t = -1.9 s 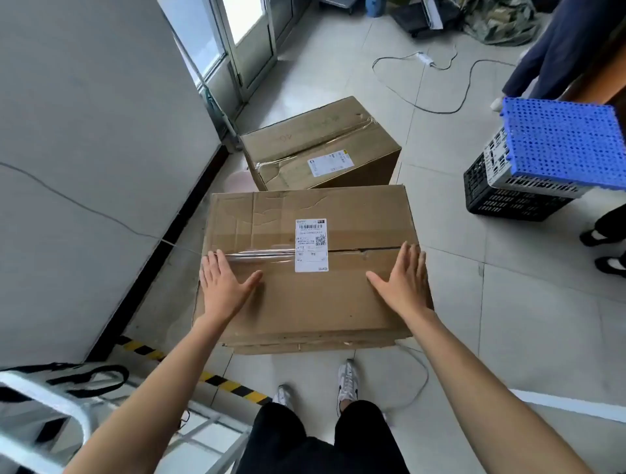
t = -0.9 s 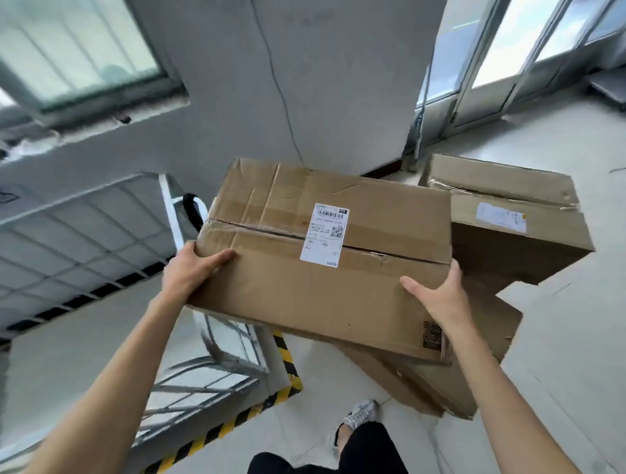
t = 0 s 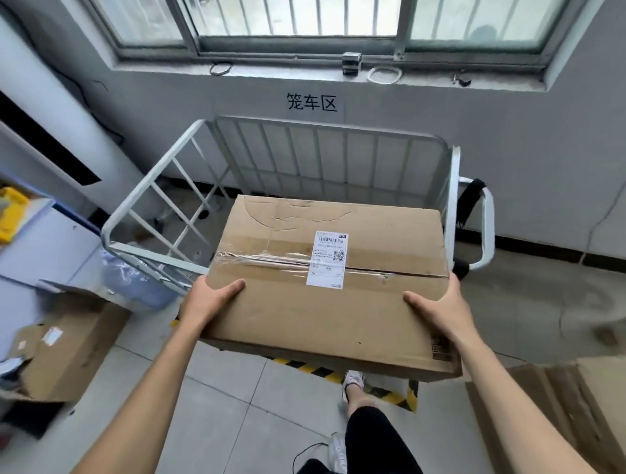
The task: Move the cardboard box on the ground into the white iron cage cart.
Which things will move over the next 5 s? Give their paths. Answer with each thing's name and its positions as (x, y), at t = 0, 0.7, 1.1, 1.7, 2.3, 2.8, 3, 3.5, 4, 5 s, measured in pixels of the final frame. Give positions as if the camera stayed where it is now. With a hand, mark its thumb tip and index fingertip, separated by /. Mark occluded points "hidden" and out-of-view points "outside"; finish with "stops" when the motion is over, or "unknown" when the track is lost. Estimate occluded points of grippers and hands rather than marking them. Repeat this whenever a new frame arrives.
cardboard box with clear tape and white label: (331, 272) (342, 202) (352, 228) (359, 262) (370, 232) (375, 230) stops
left hand: (243, 278)/(221, 283) (283, 196)/(266, 205) (305, 223)/(294, 224) (326, 271)/(314, 258) (348, 249)/(348, 229) (358, 246)/(358, 227) (366, 242)/(366, 223) (405, 228)/(412, 202) outside outside
right hand: (404, 293)/(438, 272) (392, 211)/(418, 204) (385, 238)/(414, 241) (386, 285)/(399, 277) (383, 256)/(402, 247) (391, 252)/(405, 242) (384, 246)/(397, 233) (414, 227)/(444, 213) outside outside

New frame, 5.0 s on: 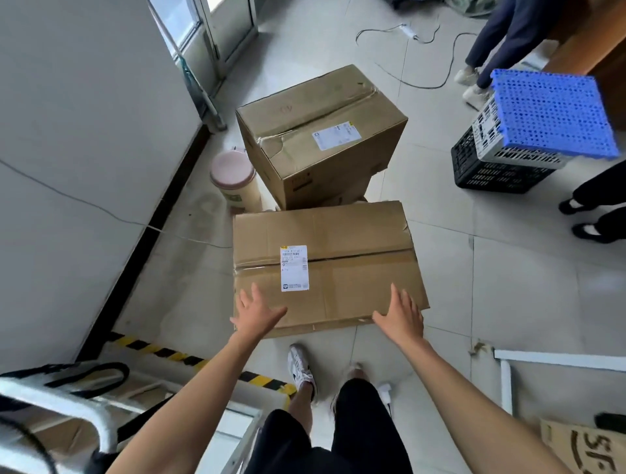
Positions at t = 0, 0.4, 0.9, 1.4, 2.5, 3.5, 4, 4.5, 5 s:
cardboard box with crossed tape and yellow-marked label: (326, 260) (326, 260) (310, 262) (171, 305) outside outside outside outside outside
left hand: (287, 306)/(251, 283) (273, 288)/(228, 275) (256, 300)/(214, 305) (81, 420)/outside outside outside outside outside outside
right hand: (374, 312)/(397, 285) (392, 273)/(425, 257) (378, 258)/(397, 240) (280, 259)/(289, 227) outside outside/(175, 447) (192, 444)/(199, 411) (189, 447)/(191, 415) outside

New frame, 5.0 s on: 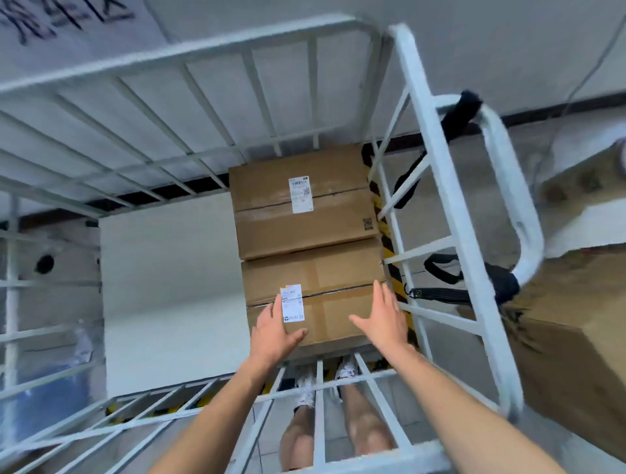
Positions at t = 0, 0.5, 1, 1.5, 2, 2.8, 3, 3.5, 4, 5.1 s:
cardboard box with red-stamped label: (582, 342) (582, 342) (582, 342) (582, 342) (573, 354) outside outside (592, 334) (377, 392) (142, 279)
left hand: (307, 329)/(276, 294) (518, 394)/(476, 297) outside outside outside/(600, 302) outside outside unknown
right hand: (347, 314)/(380, 277) (544, 402)/outside outside outside outside outside outside outside outside (206, 317)/(267, 250)

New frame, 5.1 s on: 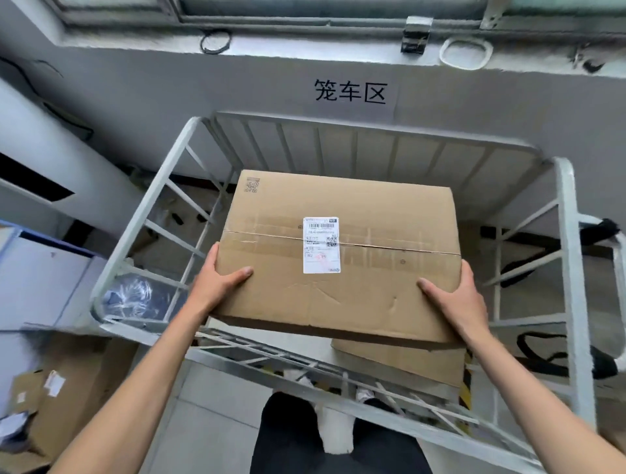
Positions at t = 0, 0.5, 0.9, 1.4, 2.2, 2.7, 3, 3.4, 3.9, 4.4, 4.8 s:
cardboard box with red-stamped label: (337, 249) (268, 227) (272, 243) (291, 257) (296, 245) (306, 222) stops
left hand: (253, 270)/(222, 241) (210, 239)/(203, 230) (226, 256)/(218, 244) (255, 265)/(241, 255) (283, 272)/(281, 249) (291, 248)/(291, 228) (295, 249)/(294, 234) (310, 238)/(314, 224) (424, 348)/(437, 325) outside outside
right hand: (420, 278)/(453, 261) (320, 264)/(353, 258) (311, 268)/(341, 265) (326, 283)/(349, 278) (308, 280)/(324, 266) (318, 256)/(332, 240) (326, 255)/(337, 239) (322, 250)/(340, 233) (436, 365)/(486, 365) outside outside

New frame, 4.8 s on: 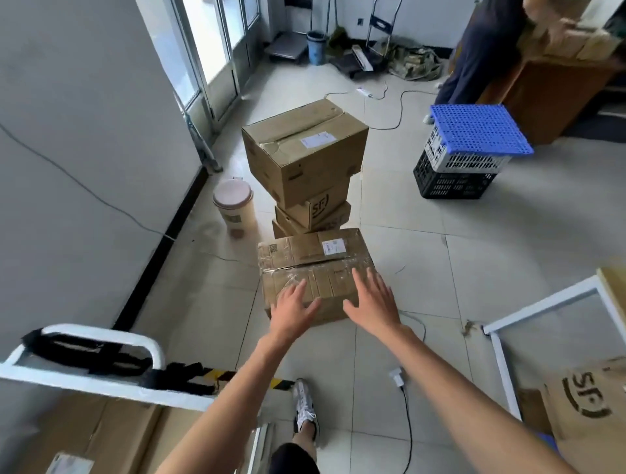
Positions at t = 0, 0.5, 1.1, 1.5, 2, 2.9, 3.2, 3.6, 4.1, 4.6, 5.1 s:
worn, heavily taped cardboard box: (315, 266) (315, 266) (316, 264) (315, 268) (316, 263) (210, 232) (112, 273) outside outside outside outside
left hand: (320, 298)/(304, 278) (306, 254)/(293, 247) (296, 281)/(265, 281) (284, 275)/(264, 284) (280, 274)/(260, 285) (157, 323)/(128, 370) outside unknown
right hand: (346, 299)/(357, 266) (344, 258)/(353, 239) (356, 276)/(369, 267) (354, 264)/(360, 261) (361, 254)/(369, 250) (266, 172)/(270, 160) (204, 190)/(209, 172) outside/(77, 435) outside outside outside

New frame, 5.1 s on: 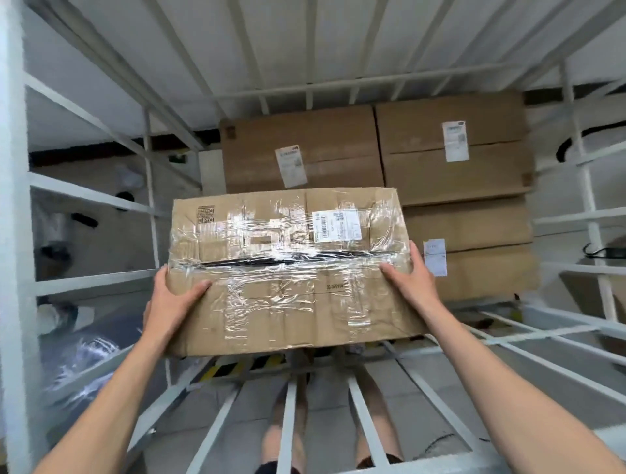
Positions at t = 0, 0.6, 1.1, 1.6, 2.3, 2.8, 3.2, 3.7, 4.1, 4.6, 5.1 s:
worn, heavily taped cardboard box: (291, 262) (309, 269) (313, 275) (312, 269) (344, 262) (344, 262) (344, 262) hidden hidden hidden hidden
left hand: (209, 278)/(167, 263) (258, 290)/(226, 276) (261, 297)/(228, 282) (261, 286)/(221, 273) (373, 291)/(343, 249) outside outside outside outside outside outside
right hand: (378, 262)/(410, 241) (374, 271)/(398, 250) (376, 277)/(399, 255) (374, 272)/(398, 246) (410, 301)/(438, 258) outside outside outside outside outside outside

